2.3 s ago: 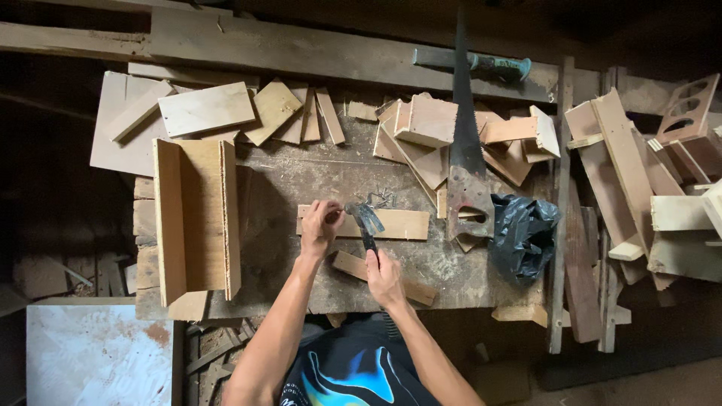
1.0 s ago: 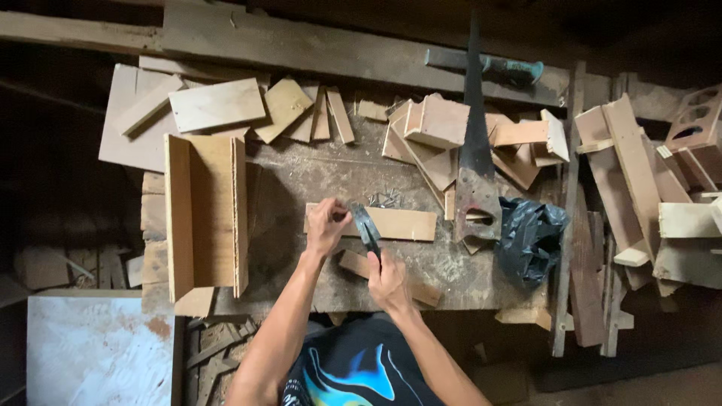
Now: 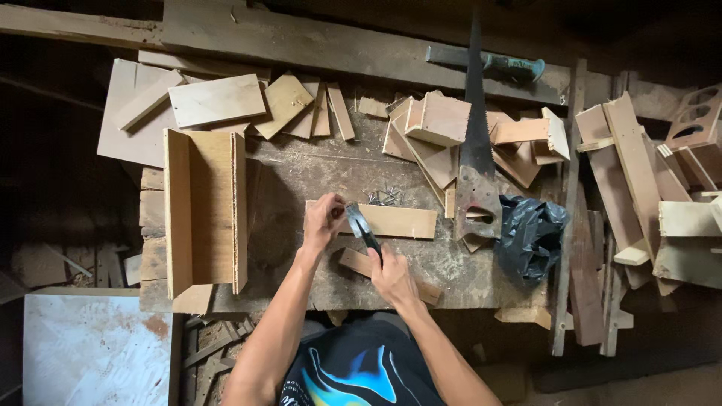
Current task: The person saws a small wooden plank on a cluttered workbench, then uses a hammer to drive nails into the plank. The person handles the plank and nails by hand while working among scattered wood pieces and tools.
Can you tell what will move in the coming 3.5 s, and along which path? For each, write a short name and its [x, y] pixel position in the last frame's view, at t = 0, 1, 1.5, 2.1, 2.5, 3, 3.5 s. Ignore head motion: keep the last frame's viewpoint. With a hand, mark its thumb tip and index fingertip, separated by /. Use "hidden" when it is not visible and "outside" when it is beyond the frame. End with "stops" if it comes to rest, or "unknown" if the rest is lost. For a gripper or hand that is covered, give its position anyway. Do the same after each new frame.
left hand: [347, 211]/[341, 202] [347, 211]/[339, 205] [349, 209]/[340, 204] [338, 205]/[322, 192] [337, 209]/[308, 197] stops

